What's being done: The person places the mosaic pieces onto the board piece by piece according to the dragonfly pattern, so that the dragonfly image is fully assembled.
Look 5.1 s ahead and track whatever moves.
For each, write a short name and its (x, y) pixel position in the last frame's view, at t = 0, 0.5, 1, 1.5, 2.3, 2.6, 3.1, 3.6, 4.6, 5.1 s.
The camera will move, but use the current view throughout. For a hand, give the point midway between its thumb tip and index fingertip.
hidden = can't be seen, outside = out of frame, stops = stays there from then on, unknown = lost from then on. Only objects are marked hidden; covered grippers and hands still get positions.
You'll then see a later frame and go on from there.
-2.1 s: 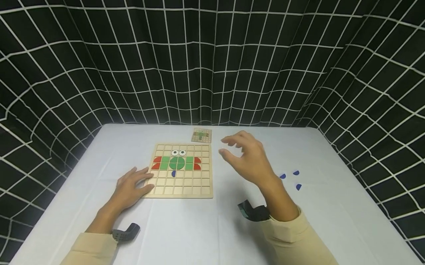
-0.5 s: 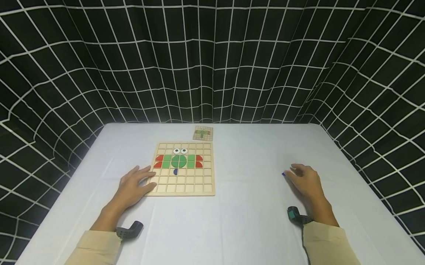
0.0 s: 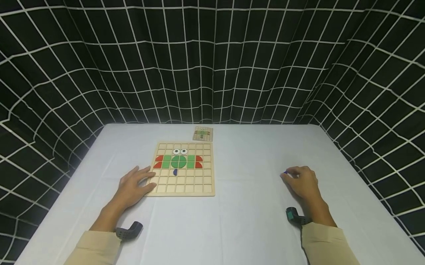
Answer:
blue semicircle mosaic piece: (286, 172) (285, 167) (270, 152) (231, 153) (187, 162) (182, 167) (180, 171) stops
right hand: (290, 173) (287, 167) (273, 152) (233, 154) (189, 162) (183, 168) (182, 171) (189, 163) (273, 152) (304, 159)

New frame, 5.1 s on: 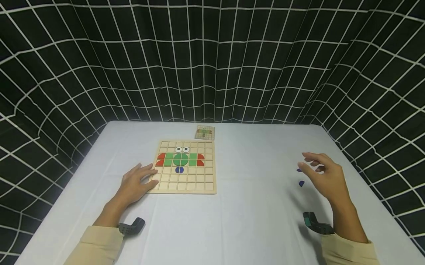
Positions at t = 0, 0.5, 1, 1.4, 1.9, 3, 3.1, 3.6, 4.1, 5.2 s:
blue semicircle mosaic piece: (301, 183) (301, 183) (302, 183) (302, 175) (288, 162) (206, 157) (200, 158) (178, 164) (176, 174) (176, 176)
right hand: (306, 159) (310, 173) (307, 184) (307, 177) (293, 164) (210, 160) (204, 161) (182, 166) (179, 175) (180, 177)

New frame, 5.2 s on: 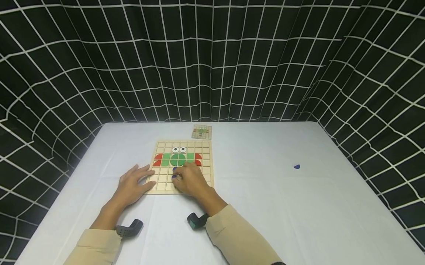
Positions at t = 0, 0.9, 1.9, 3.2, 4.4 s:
blue semicircle mosaic piece: (297, 166) (297, 166) (297, 166) (300, 162) (235, 153)
right hand: (177, 177) (245, 149) (309, 151) (302, 161) (236, 153)

